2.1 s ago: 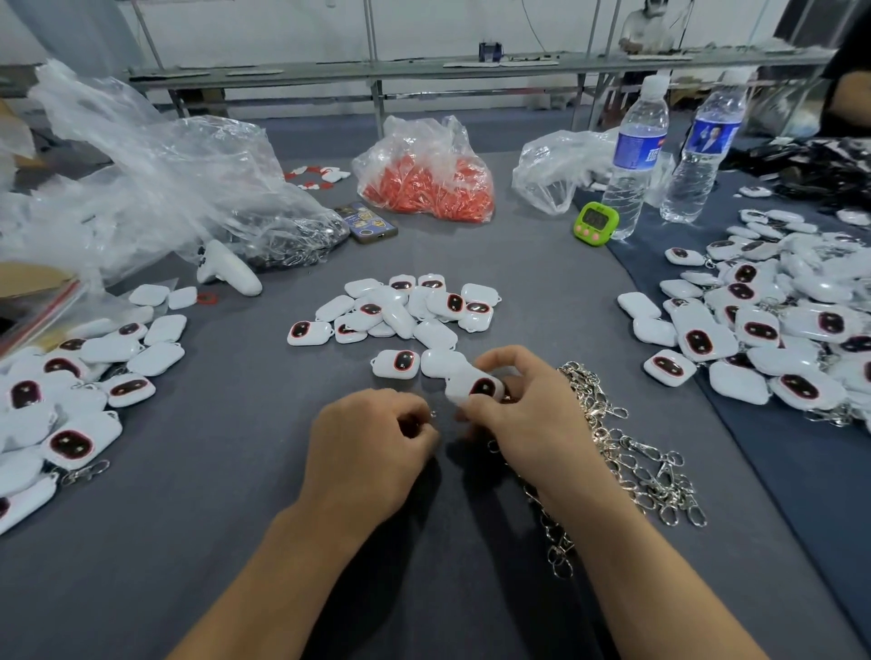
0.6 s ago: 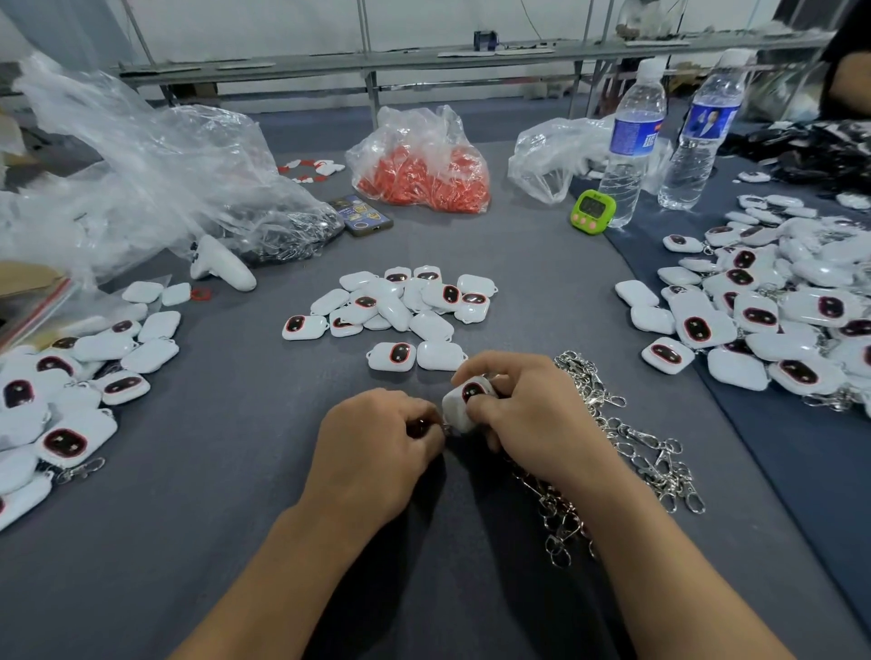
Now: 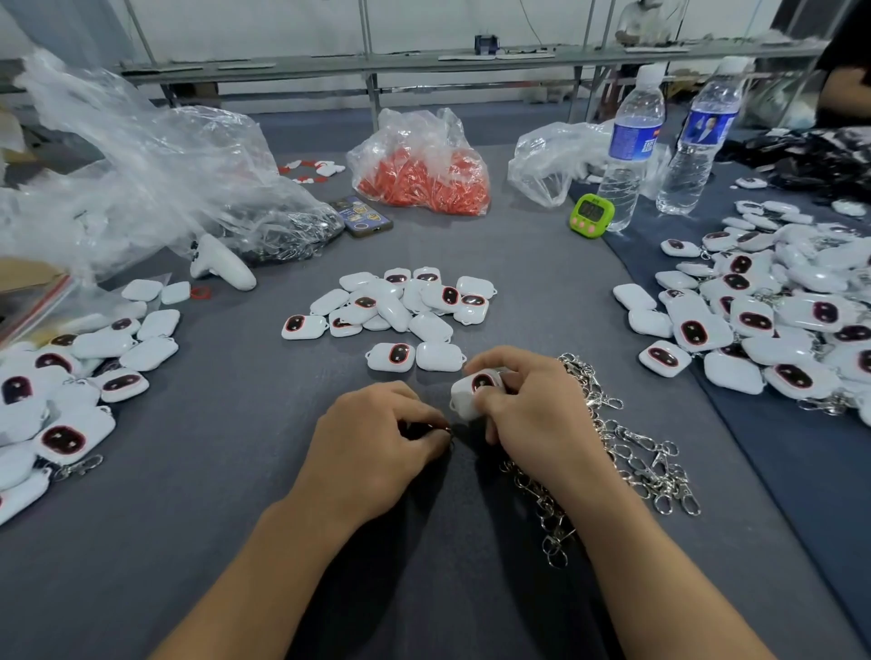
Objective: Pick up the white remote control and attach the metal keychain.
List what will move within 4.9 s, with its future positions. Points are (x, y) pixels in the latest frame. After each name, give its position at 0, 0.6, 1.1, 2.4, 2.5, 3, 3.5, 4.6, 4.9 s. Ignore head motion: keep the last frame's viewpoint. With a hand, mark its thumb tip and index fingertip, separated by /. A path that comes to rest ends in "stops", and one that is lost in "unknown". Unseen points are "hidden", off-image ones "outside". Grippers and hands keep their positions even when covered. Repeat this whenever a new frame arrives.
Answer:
white remote control: (476, 393) (473, 405) (482, 397) (475, 424) (473, 424) (473, 380) (464, 403) (474, 396) (468, 385)
metal keychain clasp: (445, 430) (437, 410) (439, 397) (446, 417) (444, 416) (418, 402) (431, 406) (451, 429) (438, 394)
left hand: (454, 432)/(456, 418) (429, 400)/(445, 392) (432, 399)/(441, 387) (444, 416)/(451, 405) (438, 414)/(447, 406) (415, 408)/(415, 408) (437, 419)/(442, 420) (450, 417)/(449, 417) (452, 402)/(459, 388)
right hand: (482, 390)/(464, 376) (439, 410)/(440, 410) (445, 390)/(438, 383) (449, 410)/(442, 405) (447, 407)/(443, 407) (460, 397)/(454, 358) (462, 407)/(455, 391) (469, 396)/(460, 380) (463, 385)/(453, 368)

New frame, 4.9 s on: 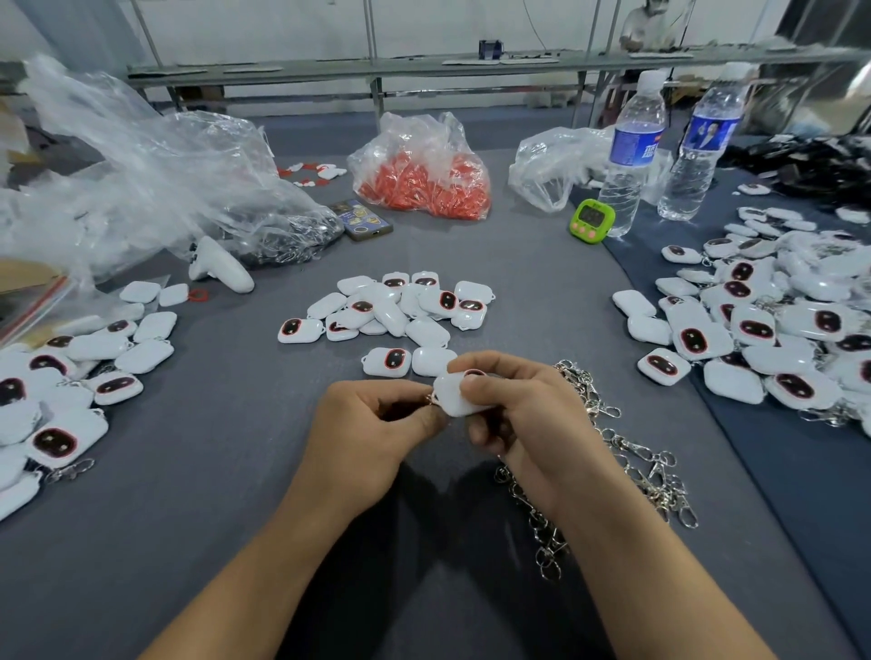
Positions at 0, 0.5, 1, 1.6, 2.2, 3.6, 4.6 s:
white remote control: (461, 392) (470, 382) (468, 383) (459, 398) (523, 350) (802, 281) (802, 281)
white remote control: (433, 361) (433, 361) (433, 361) (433, 361) (433, 361) (467, 387) (483, 389)
metal keychain clasp: (431, 400) (436, 391) (435, 392) (431, 418) (497, 379) hidden hidden
metal keychain clasp: hidden hidden hidden hidden hidden (454, 436) (432, 403)
left hand: (446, 409)/(453, 395) (440, 396)/(453, 401) (426, 392)/(440, 392) (435, 414)/(424, 441) (427, 412)/(441, 409) (456, 440)/(462, 415) (435, 407)/(432, 393)
right hand: (458, 391)/(447, 375) (467, 380)/(457, 364) (464, 383)/(455, 364) (441, 402)/(436, 384) (512, 362)/(521, 332) (465, 406)/(455, 385) (431, 409)/(430, 399)

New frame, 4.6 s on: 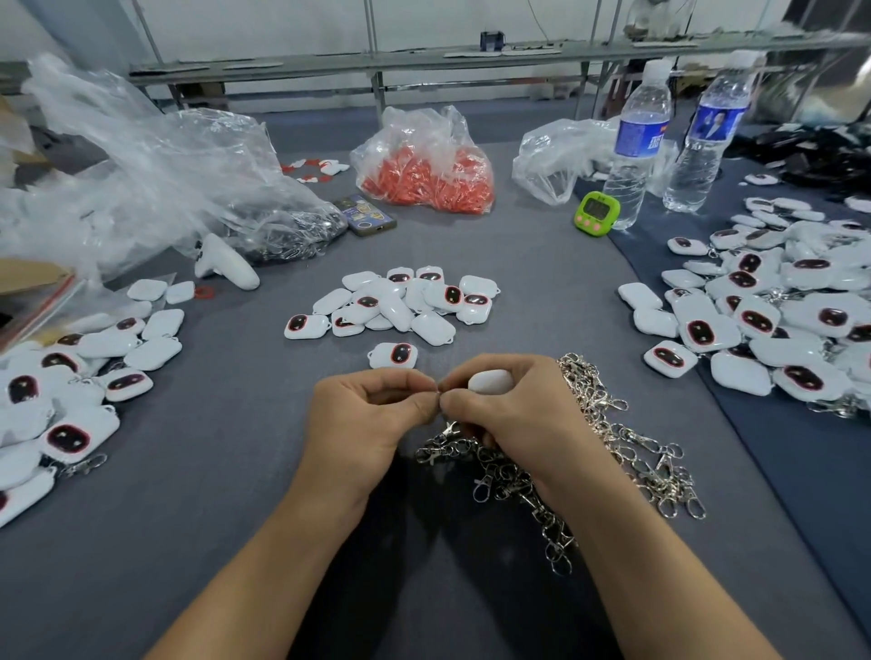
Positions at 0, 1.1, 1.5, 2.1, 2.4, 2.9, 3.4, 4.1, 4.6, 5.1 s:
white remote control: (490, 382) (488, 389) (495, 386) (492, 388) (432, 421) (475, 380) (458, 390) (459, 400) (473, 394) (479, 399)
metal keychain clasp: (440, 397) (441, 400) (451, 401) (444, 406) (438, 408) (430, 411) (428, 407) (430, 418) (442, 401) (446, 407)
left hand: (442, 401)/(440, 387) (436, 392)/(444, 388) (444, 403)/(454, 390) (439, 412)/(445, 407) (373, 375)/(374, 378) (431, 417)/(429, 421) (427, 414)/(422, 425) (433, 415)/(428, 429) (440, 405)/(445, 386) (451, 407)/(444, 409)
right hand: (438, 403)/(437, 393) (448, 395)/(446, 403) (463, 394)/(454, 399) (455, 404)/(444, 402) (413, 441)/(385, 404) (453, 390)/(428, 367) (448, 394)/(445, 384) (445, 399)/(439, 401) (464, 395)/(453, 387) (470, 397)/(458, 392)

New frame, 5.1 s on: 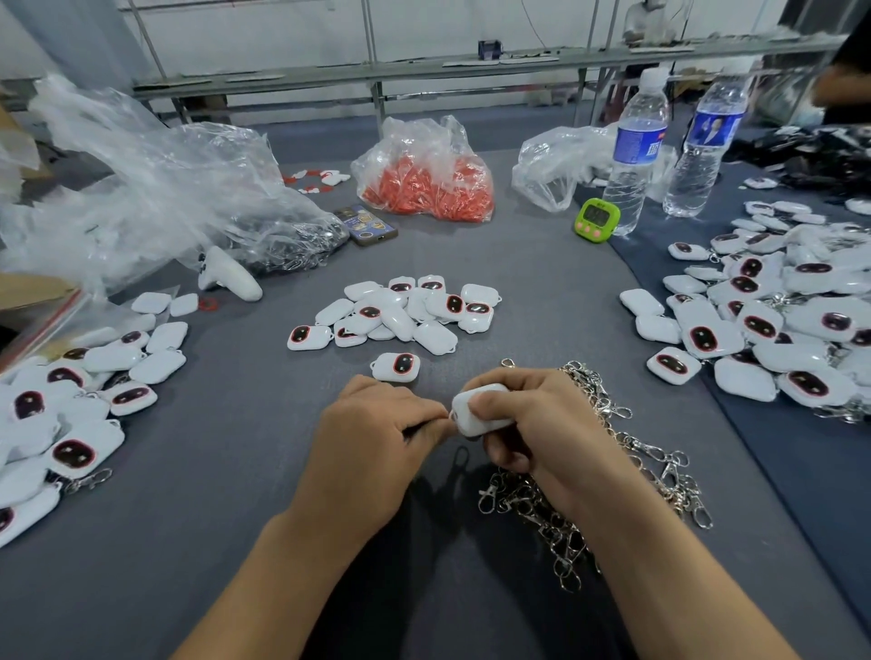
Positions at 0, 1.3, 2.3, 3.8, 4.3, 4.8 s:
white remote control: (482, 410) (471, 400) (485, 396) (460, 400) (486, 383) (484, 385)
metal keychain clasp: (449, 418) (439, 409) (451, 404) hidden (453, 394) (453, 399)
left hand: (455, 418)/(447, 420) (437, 413)/(429, 436) (429, 405)/(433, 413) (440, 428)/(436, 450) (459, 394)/(471, 401) (461, 401)/(469, 407)
right hand: (473, 407)/(461, 402) (458, 398)/(446, 394) (473, 390)/(460, 389) (447, 407)/(446, 396) (478, 376)/(466, 369) (480, 379)/(464, 371)

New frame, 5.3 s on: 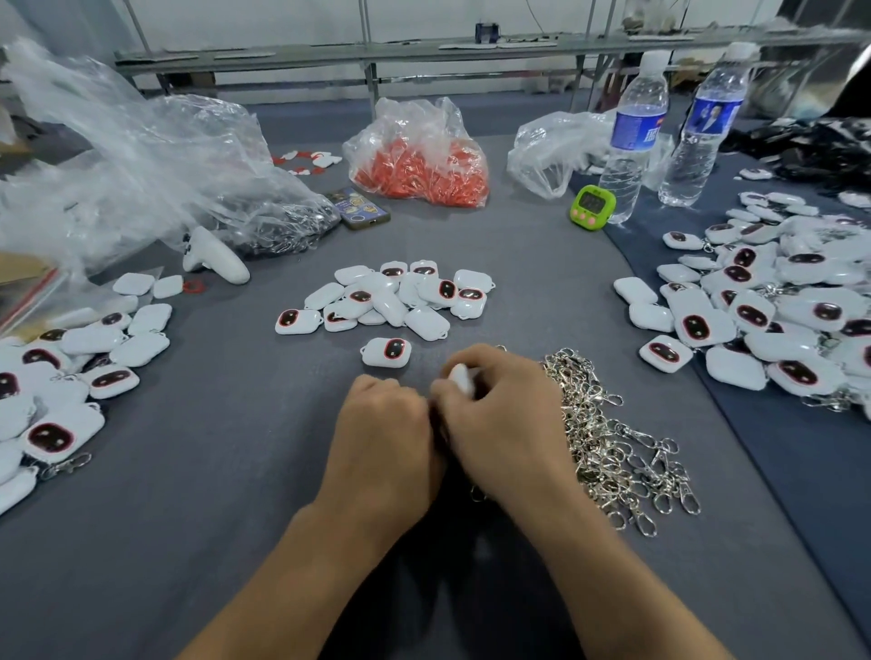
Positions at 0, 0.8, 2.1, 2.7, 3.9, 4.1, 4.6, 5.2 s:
white remote control: (463, 381) (491, 364) (632, 265) stops
white remote control: (386, 352) (386, 352) (428, 368) (510, 352) (491, 383) stops
metal keychain clasp: (446, 380) (444, 371) (652, 287) stops
metal keychain clasp: hidden hidden hidden (472, 417) (449, 390) (453, 391) (452, 386) (448, 402)
left hand: (431, 425)/(425, 448) (437, 382)/(447, 358) (417, 357)/(436, 364) (469, 417)/(478, 403) (442, 391)/(459, 377) (450, 391)/(455, 385) (447, 383)/(453, 379) (444, 397)/(453, 394)
right hand: (448, 382)/(446, 386) (487, 359)/(476, 355) (433, 396)/(429, 335) (494, 370)/(504, 359) (451, 382)/(452, 390) (458, 385)/(450, 392) (455, 382)/(450, 378) (456, 388)/(442, 380)

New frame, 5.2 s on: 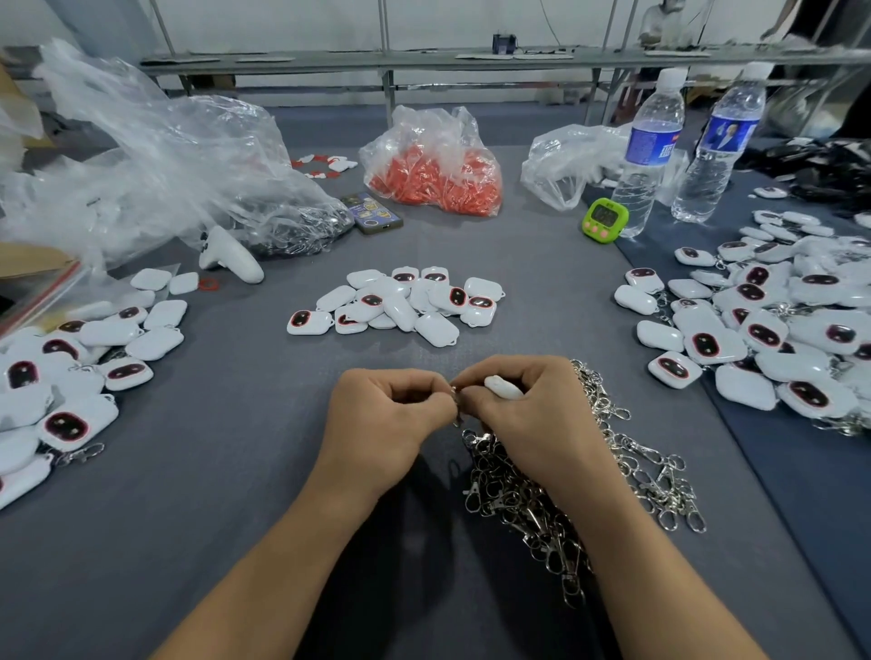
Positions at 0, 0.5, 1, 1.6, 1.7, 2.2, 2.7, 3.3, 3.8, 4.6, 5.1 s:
white remote control: (504, 388) (494, 379) (474, 390) (475, 393) (475, 394) (469, 401) (484, 385) (481, 381) (474, 380) stops
metal keychain clasp: (456, 408) (439, 410) (448, 415) (448, 417) (448, 419) (445, 421) (457, 391) (451, 387) (446, 384) (442, 381) (439, 391)
left hand: (452, 404)/(461, 401) (442, 414)/(440, 411) (445, 418)/(453, 417) (444, 420)/(449, 417) (445, 420)/(450, 416) (449, 412)/(439, 419) (460, 392)/(460, 393) (454, 386)/(461, 405) (449, 390)/(459, 383) (442, 385)/(455, 380) (432, 399)/(427, 418)
right hand: (464, 395)/(451, 387) (486, 390)/(469, 371) (472, 392)/(460, 352) (471, 393)/(456, 365) (471, 395)/(456, 368) (462, 400)/(450, 381) (482, 387)/(464, 375) (474, 385)/(458, 366) stops

